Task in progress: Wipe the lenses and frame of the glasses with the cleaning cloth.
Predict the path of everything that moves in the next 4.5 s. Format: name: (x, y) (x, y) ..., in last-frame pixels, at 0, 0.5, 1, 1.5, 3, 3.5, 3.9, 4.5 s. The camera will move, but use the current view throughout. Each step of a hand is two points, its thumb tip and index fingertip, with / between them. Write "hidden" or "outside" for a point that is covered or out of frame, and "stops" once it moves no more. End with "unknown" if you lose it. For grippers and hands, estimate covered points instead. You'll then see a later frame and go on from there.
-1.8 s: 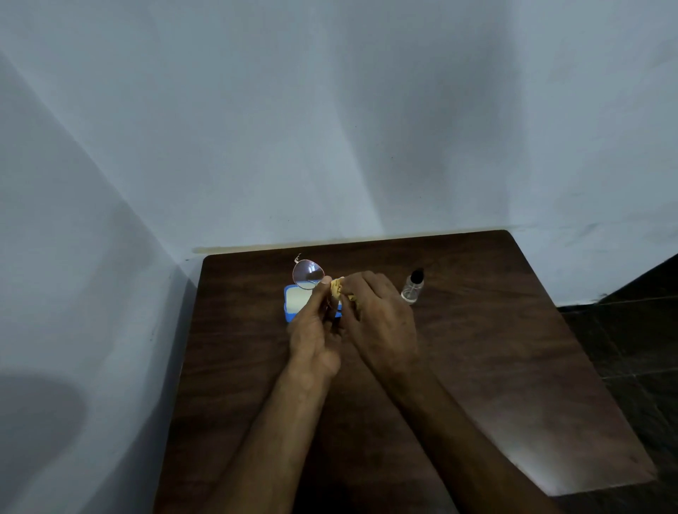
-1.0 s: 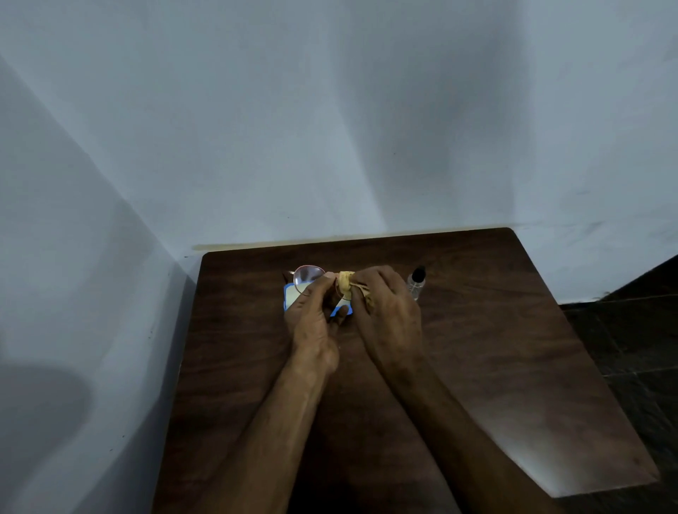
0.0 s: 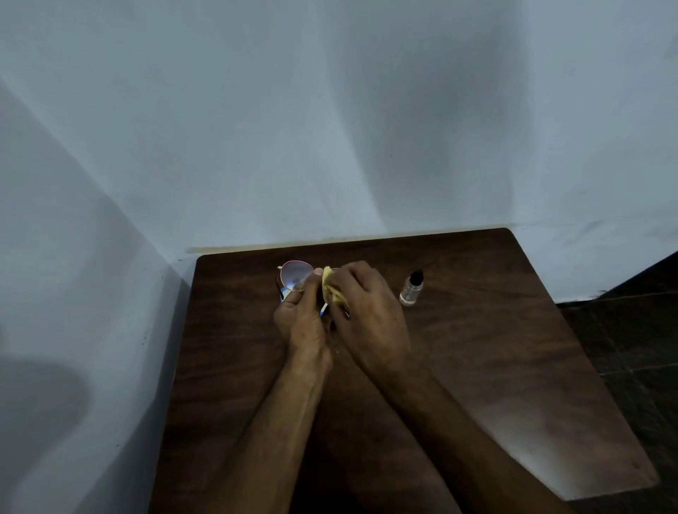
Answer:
round metal-frame glasses: (316, 279) (309, 274) (304, 276) (301, 273) (295, 252) (290, 236) (284, 226) (284, 235)
yellow cleaning cloth: (332, 287) (332, 288) (338, 274) (316, 273) (344, 281) (351, 265) (346, 262) (333, 254)
left hand: (323, 277)/(328, 279) (317, 271)/(320, 276) (310, 275)/(312, 276) (306, 271)/(310, 271) (300, 248)/(304, 244) (293, 229)/(300, 227) (289, 218)/(296, 216) (286, 228)/(294, 225)
right hand: (331, 297)/(332, 281) (331, 300)/(335, 281) (337, 286)/(344, 272) (318, 280)/(323, 270) (344, 269)/(348, 257) (349, 255)/(353, 248) (348, 253)/(352, 247) (331, 243)/(331, 231)

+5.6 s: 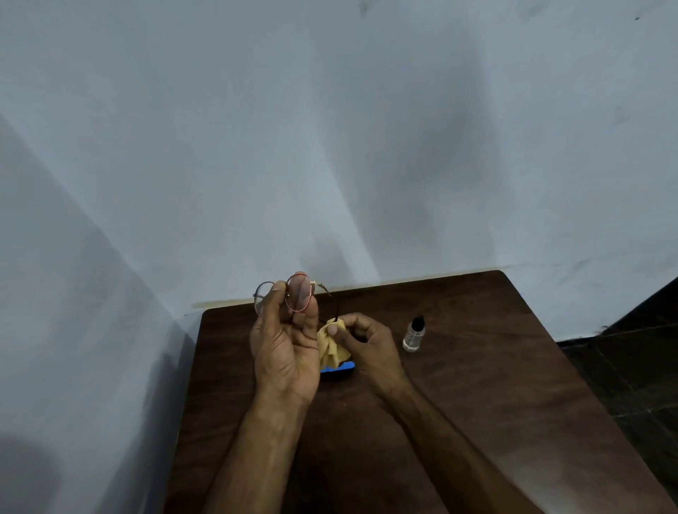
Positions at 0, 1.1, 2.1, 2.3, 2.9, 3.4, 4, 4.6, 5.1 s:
round metal-frame glasses: (286, 293) (307, 308) (333, 319) (329, 324) (338, 333) (345, 336) (351, 320) (358, 332) (334, 331)
yellow cleaning cloth: (333, 344) (356, 305) (346, 310) (341, 316) (353, 330) (347, 337) (349, 338) (351, 339) (345, 354)
left hand: (285, 286)/(294, 285) (309, 303)/(311, 301) (295, 313)/(329, 307) (293, 318)/(327, 306) (317, 333)/(334, 319) (328, 334)/(330, 321) (323, 338)/(323, 321) (335, 333)/(331, 318) (333, 325)/(330, 320)
right hand: (332, 329)/(330, 328) (358, 294)/(354, 281) (349, 311)/(346, 303) (342, 315)/(338, 307) (349, 331)/(346, 326) (354, 338)/(338, 327) (336, 329)/(325, 325) (341, 335)/(361, 285) (352, 343)/(353, 332)

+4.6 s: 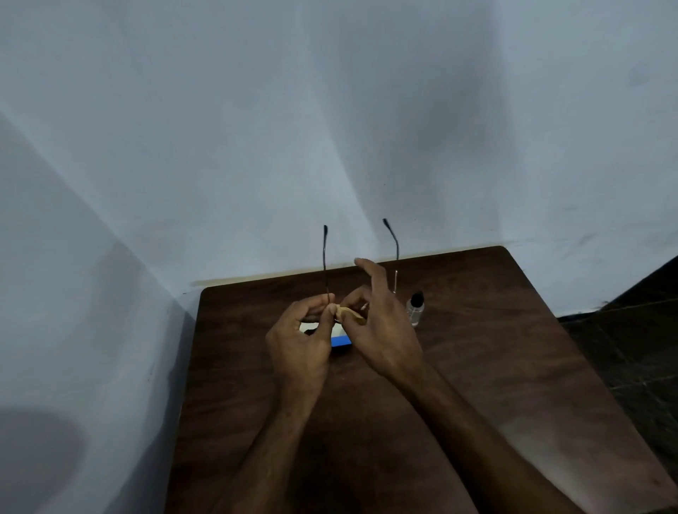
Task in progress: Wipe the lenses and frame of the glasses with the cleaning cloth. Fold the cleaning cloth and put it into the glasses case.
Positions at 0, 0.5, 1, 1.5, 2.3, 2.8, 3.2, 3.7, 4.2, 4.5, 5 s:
round metal-frame glasses: (355, 307) (331, 307) (334, 307) (340, 320) (352, 336) (360, 375) (361, 410) (356, 416) stops
yellow cleaning cloth: (347, 314) (342, 329) (343, 310) (352, 315) (406, 343) (403, 400) (402, 424) (401, 430) (401, 430) (410, 419) (389, 364)
left hand: (332, 308)/(327, 293) (330, 301)/(327, 295) (331, 303)/(337, 293) (364, 338)/(353, 298) (325, 328)/(319, 304) (331, 371)/(328, 350) (329, 406)/(328, 396) (325, 409)/(324, 404) (325, 407)/(323, 403) (316, 405)/(310, 388) (387, 378)/(386, 363)
right hand: (337, 310)/(357, 259) (349, 318)/(350, 307) (343, 299)/(340, 291) (346, 285)/(347, 283) (404, 308)/(396, 317) (391, 357)/(391, 374) (388, 384)/(390, 401) (384, 390)/(387, 406) (385, 391)/(390, 411) (400, 379)/(404, 395) (395, 334)/(387, 339)

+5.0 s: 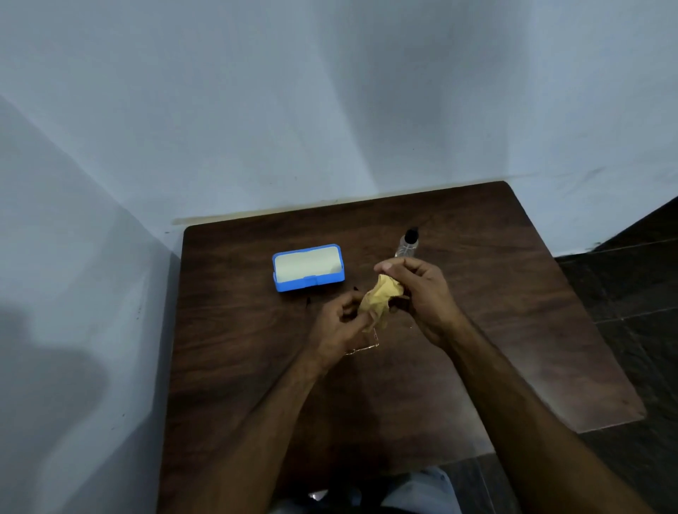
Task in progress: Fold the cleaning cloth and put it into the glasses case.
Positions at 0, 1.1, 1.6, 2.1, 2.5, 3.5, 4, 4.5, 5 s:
yellow cleaning cloth: (379, 298) (349, 271) (351, 252) (348, 258) (358, 256) (338, 254) (341, 259) (310, 261) (292, 264)
left hand: (377, 311)/(377, 298) (350, 234)/(344, 250) (325, 232)/(319, 231) (301, 231)/(308, 238) (312, 246)/(310, 235) (295, 250)/(288, 228) (291, 249)/(300, 244) (262, 256)/(269, 255) (263, 262)/(257, 243)
right hand: (387, 267)/(378, 273) (365, 261)/(351, 258) (381, 245)/(383, 252) (385, 240)/(377, 231) (391, 232)/(388, 228) (376, 260)/(376, 244) (381, 240)/(382, 240) (355, 235)/(349, 241) (336, 249)/(332, 247)

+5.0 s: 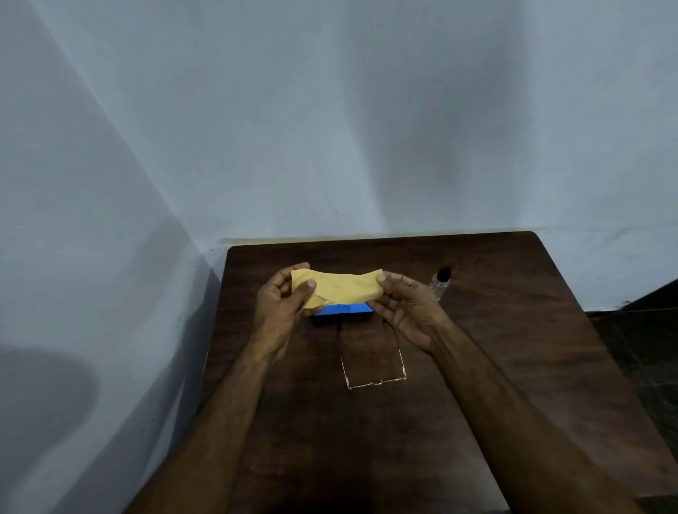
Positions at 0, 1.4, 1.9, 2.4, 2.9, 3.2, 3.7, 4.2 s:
yellow cleaning cloth: (338, 288) (350, 278) (342, 287) (350, 286) (356, 283) (357, 276) (358, 265) (356, 263)
left hand: (312, 285)/(307, 267) (311, 271)/(309, 261) (306, 281)/(305, 271) (316, 288)/(315, 276) (318, 288)/(319, 276) (312, 281)/(316, 275) (312, 264)/(316, 256) (324, 267)/(318, 252)
right hand: (380, 278)/(376, 277) (393, 261)/(391, 259) (373, 284)/(376, 275) (379, 277)/(384, 270) (389, 274)/(390, 261) (390, 266)/(392, 260) (400, 250)/(399, 251) (397, 256)/(398, 249)

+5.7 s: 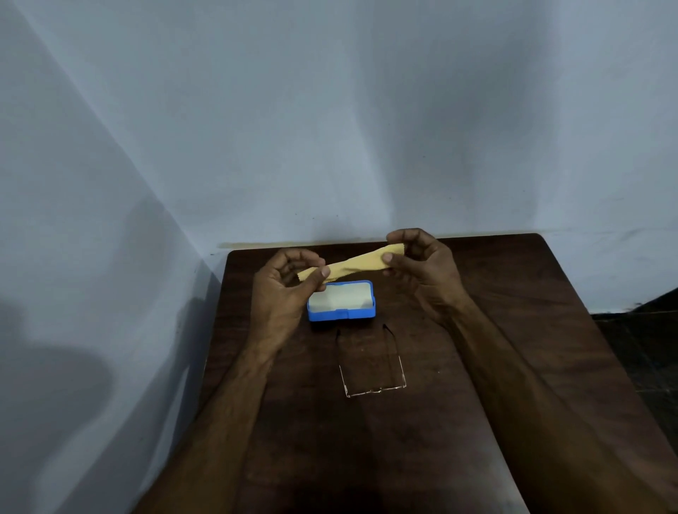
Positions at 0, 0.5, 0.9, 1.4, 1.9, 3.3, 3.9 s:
yellow cleaning cloth: (353, 265) (355, 282) (348, 296) (345, 297) (346, 317) (334, 320) (333, 317)
blue glasses case: (341, 301) (341, 301) (341, 301) (341, 301) (341, 301) (326, 307) (327, 304)
left hand: (325, 271)/(317, 259) (325, 291)/(323, 279) (315, 297)/(324, 299) (316, 295)/(319, 298) (321, 315)/(315, 313) (312, 324)/(313, 318) (309, 319)/(306, 307)
right hand: (385, 258)/(389, 239) (386, 274)/(387, 255) (378, 291)/(381, 290) (372, 290)/(374, 291) (371, 308)/(372, 308) (351, 317)/(360, 316) (360, 317)/(362, 313)

